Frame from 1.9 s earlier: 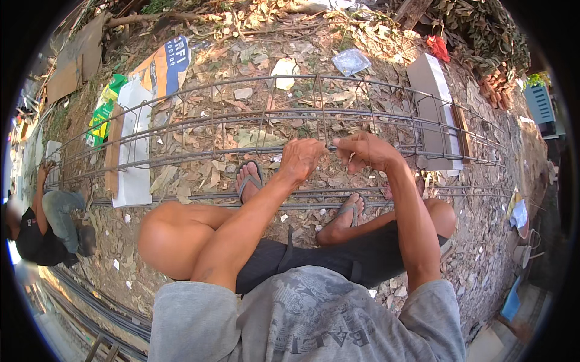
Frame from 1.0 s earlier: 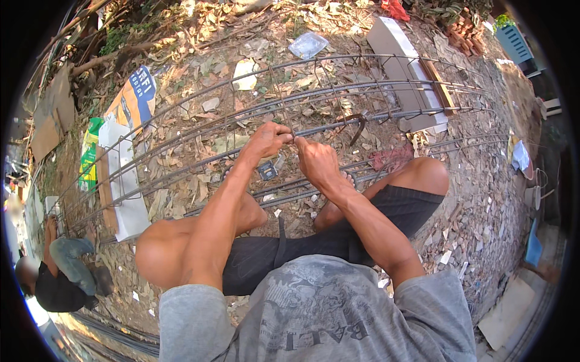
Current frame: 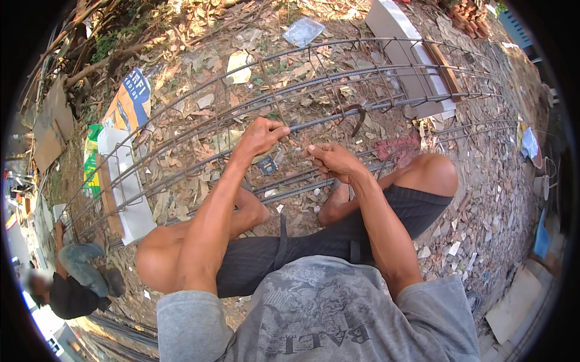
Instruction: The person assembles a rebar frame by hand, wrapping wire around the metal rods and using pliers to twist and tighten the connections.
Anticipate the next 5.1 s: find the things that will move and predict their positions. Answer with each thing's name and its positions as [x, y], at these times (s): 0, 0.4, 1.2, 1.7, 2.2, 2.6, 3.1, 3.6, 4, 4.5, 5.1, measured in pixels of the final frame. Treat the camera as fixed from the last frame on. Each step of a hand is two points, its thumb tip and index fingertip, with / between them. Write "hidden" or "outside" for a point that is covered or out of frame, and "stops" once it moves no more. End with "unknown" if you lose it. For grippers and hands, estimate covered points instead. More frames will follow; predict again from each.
thin tie wire: [297, 145] [294, 136] [289, 134] [292, 132] [298, 141] [299, 142] [303, 135] [299, 133] [300, 143] stops
low wooden stool: hidden hidden hidden hidden hidden [312, 252] [294, 244] [281, 247] [274, 262] [263, 269] [278, 244]
left hand: [290, 130]/[282, 138] [289, 128]/[281, 136] [288, 132]/[282, 138] [292, 132]/[284, 140] [296, 139]/[288, 144] [295, 142]/[289, 145] [301, 134]/[295, 141] [294, 130]/[290, 137] [295, 142]/[289, 147] stops
right hand: [309, 147]/[304, 155] [349, 152]/[344, 154] [391, 166]/[382, 162] [375, 203]/[370, 198] [320, 181]/[326, 178] [328, 190]/[339, 180] [348, 180]/[357, 177] [342, 166]/[343, 167] [359, 186]/[353, 187] [359, 186]/[352, 186] [339, 181]/[333, 188]

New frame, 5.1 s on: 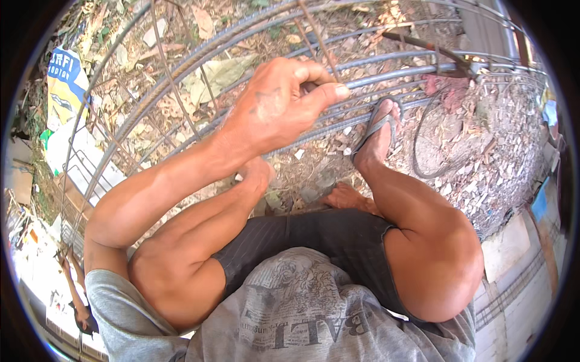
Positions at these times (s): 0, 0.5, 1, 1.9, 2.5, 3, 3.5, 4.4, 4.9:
metal pincer pliers: [446, 57] [446, 57] [446, 57] hidden [375, 124] [373, 116] [378, 124] [375, 127] [374, 144]
thin tie wire: [349, 93] [331, 66] [317, 54] [330, 64] [341, 66] [336, 68] [336, 66] [339, 60] [342, 50]
left hand: [343, 91]/[324, 98] [335, 64]/[315, 73] [318, 51]/[309, 54] [334, 64]/[320, 65] [342, 61]/[328, 60] [337, 65]/[323, 60] [335, 67]/[321, 62] [347, 57]/[330, 49] [351, 42]/[332, 43]
right hand: [379, 121]/[368, 127] [399, 212]/[393, 217] [549, 158]/[542, 130] unknown

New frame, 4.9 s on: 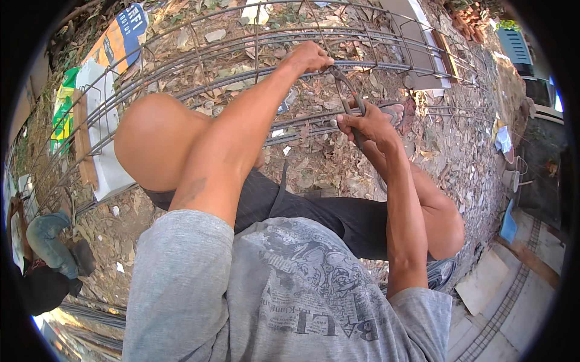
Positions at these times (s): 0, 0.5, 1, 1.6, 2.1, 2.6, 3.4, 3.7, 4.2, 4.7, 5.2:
metal pincer pliers: [349, 96] [354, 95] [349, 95] [343, 94] [348, 94] [346, 101] [338, 103] [337, 100] [329, 104] [317, 120] [315, 123]
thin tie wire: [332, 65] [336, 66] [328, 71] [325, 69] [330, 69] [331, 71] [326, 71] [321, 69] [303, 80] [320, 85] [301, 94]
left hand: [337, 58]/[327, 63] [336, 63]/[329, 64] [330, 66]/[322, 71] [329, 64]/[319, 69] [332, 66]/[325, 69] [331, 67]/[324, 69] [329, 67]/[319, 71] [324, 67]/[316, 70] [301, 69]/[302, 81] [321, 76]/[325, 88] [297, 91]/[309, 107]
right hand: [340, 116]/[346, 111] [349, 120]/[357, 107] [358, 120]/[372, 98] [368, 117]/[365, 90] [373, 121]/[374, 94] [350, 115]/[350, 121] [347, 123]/[359, 111] [349, 116]/[358, 99] [336, 124]/[332, 119] [336, 118]/[323, 129] [336, 141]/[317, 121]

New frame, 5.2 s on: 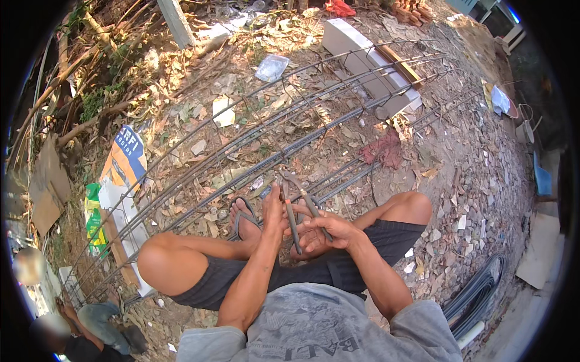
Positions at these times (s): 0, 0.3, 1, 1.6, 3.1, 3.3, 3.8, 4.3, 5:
metal pincer pliers: [296, 205] [337, 156] [278, 158] [273, 164] stops
thin tie wire: [276, 184] [259, 181] [243, 183] [249, 185] [274, 112] [271, 121] stops
left hand: [272, 182]/[288, 192] [250, 180]/[265, 179] [237, 183]/[239, 180] [240, 183]/[238, 177] [267, 121]/[268, 124] [270, 125]/[273, 126] [274, 124]/[275, 125] [276, 124]/[279, 125] [277, 114]/[277, 128]
right hand: [307, 222]/[291, 207] [320, 175]/[312, 150] [265, 163]/[272, 141] [265, 198]/[257, 185] [291, 98]/[282, 102] [280, 109]/[276, 115] [280, 115]/[281, 117] [277, 123]/[280, 119] [274, 122]/[281, 123]

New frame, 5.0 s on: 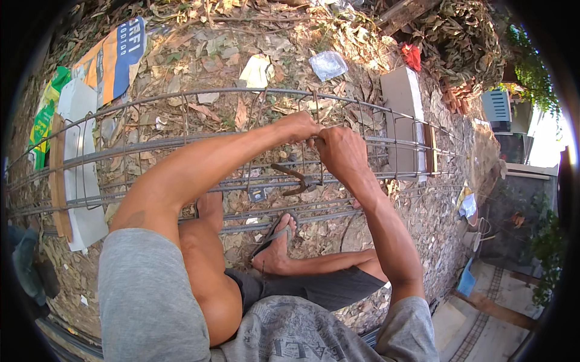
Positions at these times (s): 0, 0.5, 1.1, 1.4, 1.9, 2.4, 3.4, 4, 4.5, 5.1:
thin tie wire: [318, 135] [319, 148] [312, 141] [294, 144] [293, 143] [298, 116] [365, 141] [323, 130] [322, 135] [328, 141]
left hand: [329, 130]/[316, 141] [321, 141]/[315, 137] [318, 138]/[314, 136] [301, 126]/[298, 136] [302, 129]/[305, 127] [312, 105]/[306, 107] [364, 148]/[354, 158] [314, 141]/[306, 139] [314, 137]/[310, 137] [314, 137]/[305, 141]
right hand: [325, 139]/[329, 143] [321, 167]/[323, 165] [295, 158]/[303, 166] [283, 154]/[290, 157] [286, 156]/[296, 157] [287, 127]/[294, 133] [341, 134]/[336, 129] [329, 128]/[328, 126] [330, 137]/[330, 134] [345, 156]/[342, 149]

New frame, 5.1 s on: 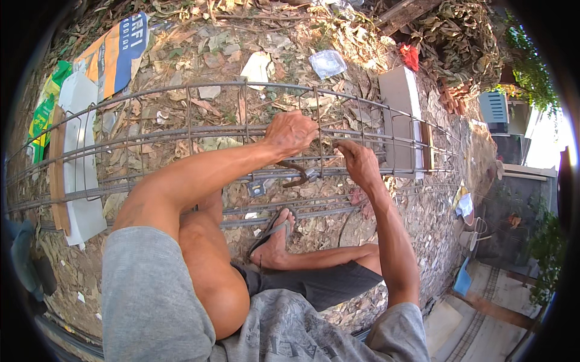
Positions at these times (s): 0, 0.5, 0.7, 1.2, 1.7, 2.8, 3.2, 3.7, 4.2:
metal pincer pliers: [298, 174] [299, 171] [312, 172] [391, 150] [349, 134] [344, 149] [339, 134] [338, 125] [349, 136]
thin tie wire: [326, 137] [317, 131] [314, 132] [318, 131] [323, 133] [322, 131] [320, 129] [323, 129] [326, 131]
left hand: [312, 132]/[304, 136] [314, 132]/[312, 127] [314, 133]/[311, 128] [313, 132]/[312, 128] [316, 134]/[310, 133] [313, 130]/[306, 136] [315, 129]/[308, 135] [314, 129]/[313, 132] [317, 131]/[316, 135]
right hand: [343, 151]/[340, 144] [298, 182]/[306, 169] [308, 181]/[316, 173] [377, 160]/[372, 144] [388, 148]/[363, 125] [357, 179]/[363, 167] [367, 139]/[380, 131] [385, 132]/[376, 114] [379, 157]/[382, 144]

